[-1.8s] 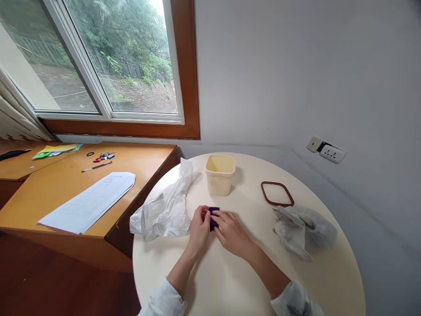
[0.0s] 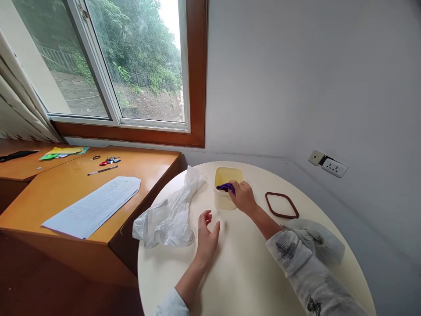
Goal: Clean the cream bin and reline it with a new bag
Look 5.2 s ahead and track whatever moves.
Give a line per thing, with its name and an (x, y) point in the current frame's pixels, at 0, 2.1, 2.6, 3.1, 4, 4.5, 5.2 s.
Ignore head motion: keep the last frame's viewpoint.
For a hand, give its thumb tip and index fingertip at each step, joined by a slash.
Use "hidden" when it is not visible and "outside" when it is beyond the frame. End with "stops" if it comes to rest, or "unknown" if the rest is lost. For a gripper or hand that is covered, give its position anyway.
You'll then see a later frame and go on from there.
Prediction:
purple cloth: (226, 187) (228, 217) hidden hidden hidden (260, 247) (244, 233)
cream plastic bin: (227, 188) (249, 234) (252, 237) (252, 237) (261, 241) (262, 232) (251, 212)
left hand: (218, 220)/(212, 212) (240, 265)/(223, 211) (247, 269)/(226, 215) (252, 271)/(225, 216) (248, 263)/(241, 218) (252, 257)/(248, 204) (246, 238)/(230, 205)
right hand: (229, 187)/(228, 185) (230, 251)/(226, 241) unknown

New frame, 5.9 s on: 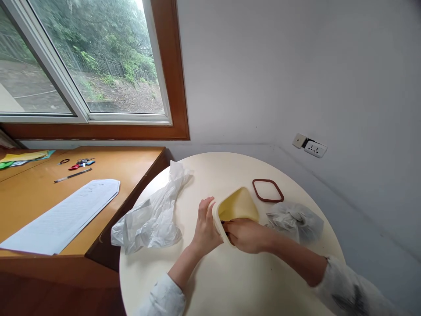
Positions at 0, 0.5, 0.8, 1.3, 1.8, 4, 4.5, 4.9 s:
purple cloth: (226, 227) (225, 214) (234, 228) (245, 222) (236, 228) (244, 227) (241, 228) (240, 228)
left hand: (227, 227)/(217, 203) (228, 227)/(219, 206) (226, 226)/(219, 205) (230, 227)/(214, 198) (224, 235)/(213, 192) (231, 230)/(219, 204) (232, 232)/(225, 207) (227, 230)/(219, 203)
right hand: (230, 235)/(225, 239) (229, 225)/(225, 224) (245, 234)/(234, 240) (258, 232)/(241, 220) (250, 231)/(234, 227) (257, 240)/(246, 235) unknown

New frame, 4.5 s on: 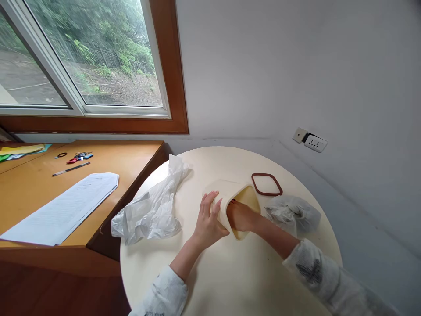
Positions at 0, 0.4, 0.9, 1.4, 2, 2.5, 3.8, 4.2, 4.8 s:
purple cloth: (240, 220) (238, 220) (235, 221) (214, 211) (228, 221) (225, 210) (229, 221) (208, 210) (200, 190)
cream plastic bin: (236, 207) (236, 207) (228, 202) (224, 195) (234, 204) (236, 208) (227, 199) (225, 196) (218, 199)
left hand: (230, 224)/(223, 199) (226, 222)/(218, 195) (221, 225)/(207, 186) (217, 208)/(200, 192) (222, 210)/(216, 194) (224, 215)/(221, 198) (227, 215)/(204, 188) (218, 209)/(202, 189) (225, 215)/(203, 187)

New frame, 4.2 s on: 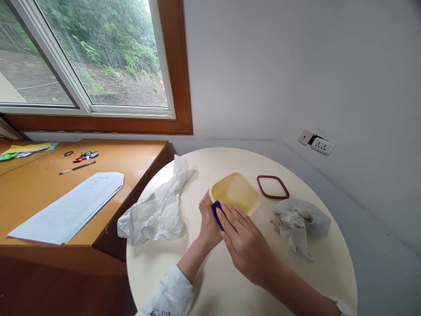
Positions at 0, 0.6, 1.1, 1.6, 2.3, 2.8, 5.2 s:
purple cloth: (218, 213) (209, 192) (231, 177) (246, 190) (226, 220) (258, 215) (271, 215)
cream plastic bin: (234, 198) (226, 201) (230, 197) (229, 197) (226, 193) hidden (215, 172)
left hand: (226, 212)/(210, 191) (233, 218)/(210, 189) (233, 216)/(211, 187) (233, 217)/(213, 189) (226, 209)/(207, 189) unknown
right hand: (226, 233)/(215, 211) (210, 188)/(203, 183) (238, 178)/(236, 175) (256, 192)/(252, 178) (231, 217)/(222, 201) (266, 208)/(257, 211) (273, 204)/(267, 207)

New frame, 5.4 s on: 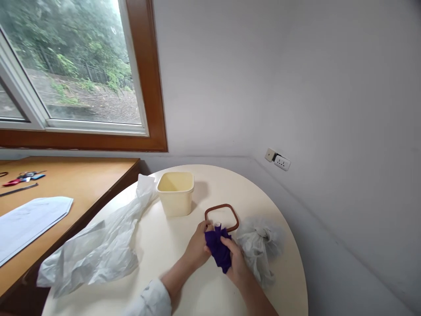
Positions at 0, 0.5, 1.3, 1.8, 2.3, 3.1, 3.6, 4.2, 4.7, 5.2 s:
purple cloth: (219, 248) (220, 262) (211, 251) (221, 238) (192, 232) (166, 258) (165, 280) (197, 287) (217, 242) (195, 243)
brown bin rim ring: (222, 219) (190, 236) (179, 247) (184, 252) (181, 255) (185, 254) (184, 257) (185, 255) (182, 259) (176, 266)
left hand: (216, 240)/(219, 232) (182, 247)/(180, 260) (172, 247)/(167, 229) (175, 245)/(173, 232) (175, 233)/(182, 236) (166, 229)/(178, 236) (175, 236)/(179, 235) (173, 232)/(179, 233) (173, 232)/(176, 239) (172, 232)/(172, 243)
right hand: (220, 236)/(215, 232) (223, 247)/(217, 263) (209, 241)/(208, 246) (219, 232)/(217, 235) (196, 238)/(196, 223) (172, 260)/(165, 236) (168, 281)/(153, 263) (203, 295)/(181, 280) (220, 238)/(216, 225) (202, 248)/(188, 232)

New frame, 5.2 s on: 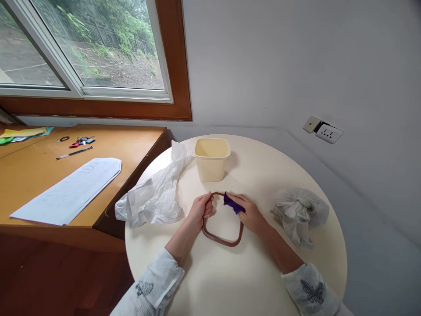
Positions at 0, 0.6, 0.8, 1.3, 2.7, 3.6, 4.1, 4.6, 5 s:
purple cloth: (234, 204) (232, 221) (219, 228) (250, 207) (254, 213) (261, 208) (312, 238) (299, 207) (270, 165)
brown bin rim ring: (223, 219) (217, 203) (219, 203) (218, 204) (238, 188) (232, 202) (233, 203) (237, 209) (236, 207)
tied full trash bag: (300, 213) (300, 213) (300, 213) (300, 213) (300, 213) (300, 213) (300, 213) (287, 197) (265, 160)
left hand: (212, 192)/(212, 201) (199, 187)/(200, 195) (200, 187)/(201, 196) (200, 187)/(199, 199) (216, 197)/(219, 195) (216, 197)/(215, 204) (220, 198)/(215, 190) (224, 200)/(219, 192) (222, 199)/(222, 196)
right hand: (240, 208)/(227, 193) (240, 229)/(225, 214) (228, 237)/(214, 222) (242, 209)/(246, 201) (251, 205)/(250, 211) (261, 201)/(258, 201) (306, 230)/(315, 222) (292, 208)/(304, 190) (266, 167)/(276, 157)

